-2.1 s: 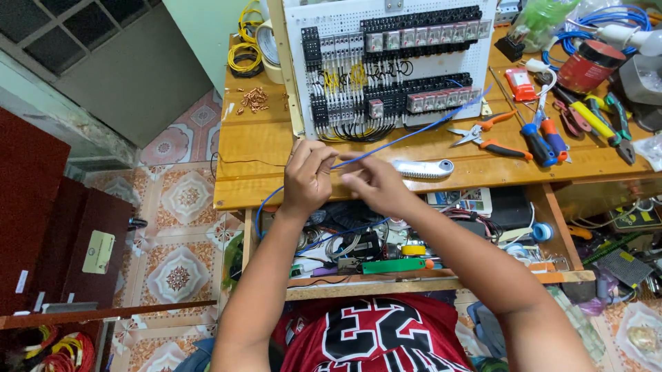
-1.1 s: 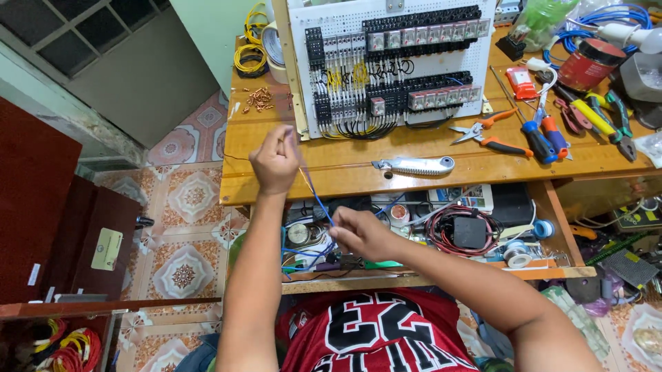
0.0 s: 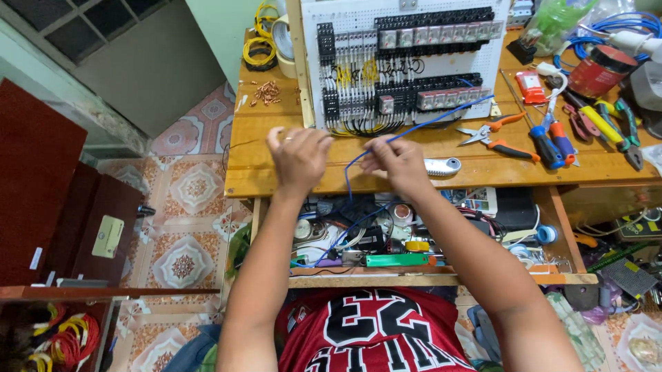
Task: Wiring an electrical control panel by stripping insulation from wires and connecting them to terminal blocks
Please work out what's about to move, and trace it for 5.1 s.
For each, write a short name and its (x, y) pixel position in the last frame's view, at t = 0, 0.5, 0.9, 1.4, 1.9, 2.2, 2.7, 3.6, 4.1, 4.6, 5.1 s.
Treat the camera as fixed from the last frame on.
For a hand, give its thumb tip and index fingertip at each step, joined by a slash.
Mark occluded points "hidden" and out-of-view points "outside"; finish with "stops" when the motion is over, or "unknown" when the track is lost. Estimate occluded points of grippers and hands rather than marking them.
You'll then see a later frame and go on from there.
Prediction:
blue insulated wire with exposed copper core: (352, 162) (360, 155) (359, 145) (358, 150) (356, 152) (357, 151) (354, 153) (340, 159) (340, 163) (344, 161) (334, 163)
silver utility knife: (439, 166) (439, 166) (439, 166) (439, 166) (439, 166) (439, 166) (439, 166) (391, 157) (361, 157) (361, 144) (338, 151)
left hand: (332, 138)/(328, 138) (357, 159)/(353, 156) (349, 153)/(344, 152) (336, 156)/(334, 157) (333, 161)/(333, 162) (333, 161)/(332, 161) (333, 164)/(333, 159) (326, 167)/(326, 164) stops
right hand: (376, 141)/(366, 147) (393, 138)/(384, 143) (437, 117)/(434, 124) (452, 115)/(455, 120) (461, 117)/(455, 123) (459, 115)/(456, 118) (449, 141)/(458, 128) (410, 179)/(407, 159) (378, 176)/(372, 165) (365, 167)/(356, 146) (352, 170)/(345, 159)

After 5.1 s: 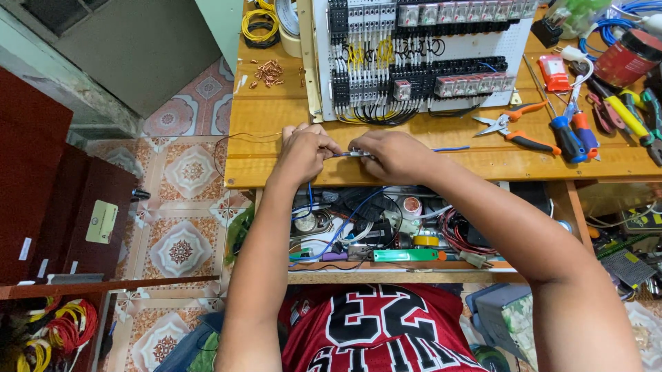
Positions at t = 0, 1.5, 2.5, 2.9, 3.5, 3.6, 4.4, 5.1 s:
silver utility knife: (364, 154) hidden (418, 148) (416, 150) (416, 152) (417, 152) (427, 141) hidden
right hand: (363, 163)/(355, 151) (353, 160)/(355, 156) (342, 159)/(350, 158) (346, 162)/(344, 157) (353, 163)/(343, 154) (353, 162)/(343, 154) (346, 158)/(364, 154) (355, 157)/(359, 155)

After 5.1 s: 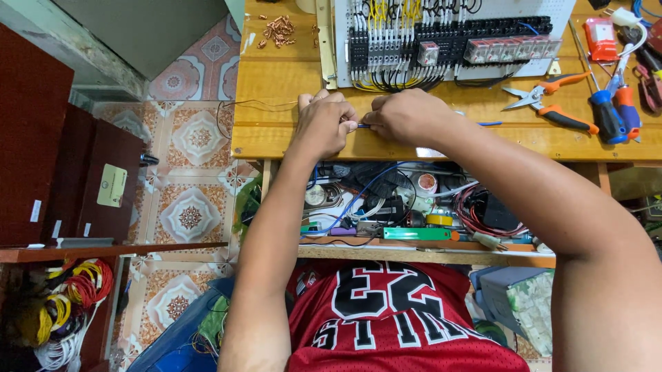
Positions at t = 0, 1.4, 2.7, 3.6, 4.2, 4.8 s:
blue insulated wire with exposed copper core: (362, 125) (370, 124) (366, 124) (372, 123) (383, 111) (387, 115)
silver utility knife: hidden hidden (474, 115) (482, 120) (486, 138) (519, 145)
left hand: (354, 127)/(351, 127) (358, 126)/(357, 126) (350, 124)/(358, 130) (354, 121)/(359, 129) (362, 118)/(365, 114) (378, 113)/(387, 105)
right hand: (371, 128)/(375, 126) (386, 123)/(383, 119) (385, 132)/(376, 124) (391, 126)/(393, 125) (419, 141)/(415, 133) (364, 136)/(370, 130)

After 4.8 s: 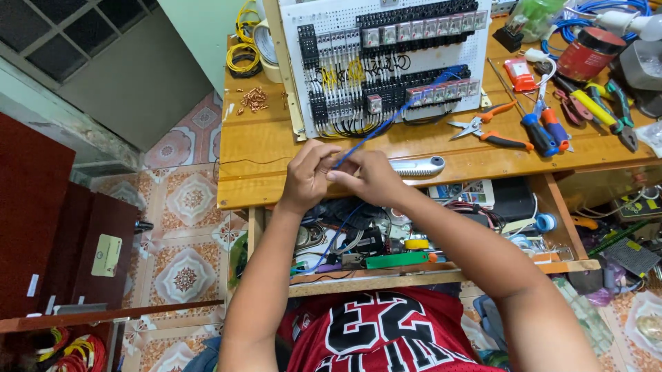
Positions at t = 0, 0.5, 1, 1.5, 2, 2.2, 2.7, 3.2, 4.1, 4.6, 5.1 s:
blue insulated wire with exposed copper core: (346, 157) (331, 177) (317, 183) (322, 181) (327, 186) (333, 180) (349, 158) (350, 162) (344, 167) stops
silver utility knife: (414, 166) (414, 166) (414, 166) (414, 166) (414, 166) (414, 166) (414, 166) (414, 166) (346, 154) (315, 158) (336, 155)
left hand: (336, 157)/(343, 149) (321, 146)/(323, 136) (295, 135)/(294, 126) (302, 137)/(300, 132) (316, 142)/(314, 136) (338, 159)/(327, 150) (330, 162)/(333, 159) (333, 167)/(334, 166) stops
right hand: (331, 177)/(337, 172) (320, 194)/(331, 207) (331, 220)/(335, 221) (353, 176)/(351, 170) (357, 168)/(363, 164) (360, 164)/(367, 161) (375, 154)/(375, 154) (388, 159)/(394, 157) (373, 171)/(370, 161) (349, 171)/(351, 163) (349, 166)/(350, 162)

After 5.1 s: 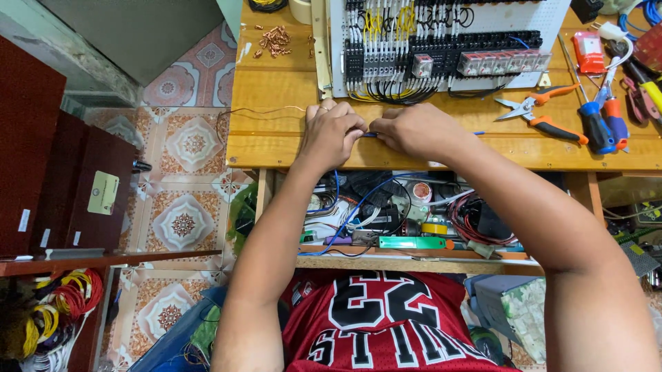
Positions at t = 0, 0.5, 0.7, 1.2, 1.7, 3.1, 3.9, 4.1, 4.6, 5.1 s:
silver utility knife: (411, 135) (448, 134) (463, 134) (460, 139) (460, 137) hidden (466, 148) (469, 147) (472, 150) (482, 152)
left hand: (361, 134)/(361, 133) (361, 132)/(363, 132) (361, 132)/(362, 133) (360, 132)/(362, 136) (360, 131)/(362, 136) (367, 126)/(362, 123) (372, 126)/(367, 131) stops
right hand: (381, 136)/(381, 131) (379, 140)/(381, 136) (379, 139)/(381, 138) (385, 142)/(378, 136) (387, 140)/(375, 133) (384, 135)/(391, 130) (392, 141)/(392, 140) (394, 140)/(393, 141) (395, 140)/(395, 139) (400, 139)/(404, 139)

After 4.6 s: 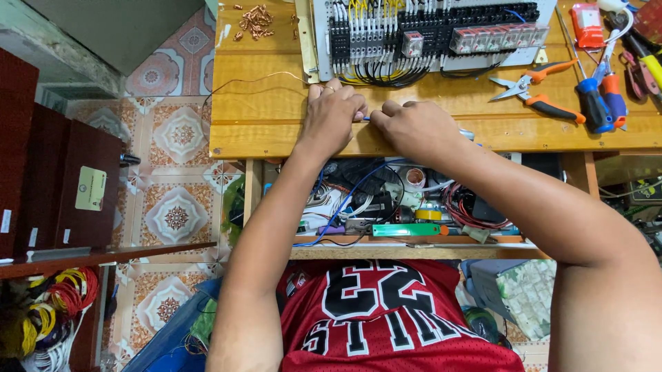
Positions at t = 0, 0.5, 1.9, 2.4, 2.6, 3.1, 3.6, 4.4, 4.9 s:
blue insulated wire with exposed copper core: (366, 118) (371, 119) (379, 94) (380, 123) (383, 128) (371, 115) (349, 109) (366, 115) (357, 146)
silver utility knife: (465, 134) (476, 135) (400, 162) (384, 147) (385, 147) (389, 162) (398, 169) (390, 162) (394, 157)
left hand: (365, 112)/(359, 117) (364, 111)/(360, 116) (360, 91)/(356, 92) (376, 110)/(371, 103) (378, 120)/(375, 104) (368, 117)/(361, 118) (338, 82)/(326, 90) (362, 99)/(346, 102) (367, 113)/(352, 112)
right hand: (387, 126)/(386, 125) (392, 124)/(396, 124) (365, 167)/(367, 146) (362, 120)/(372, 92) (364, 122)/(377, 81) (361, 137)/(376, 84) (370, 142)/(372, 103) (353, 164)/(390, 103) (358, 153)/(373, 107)

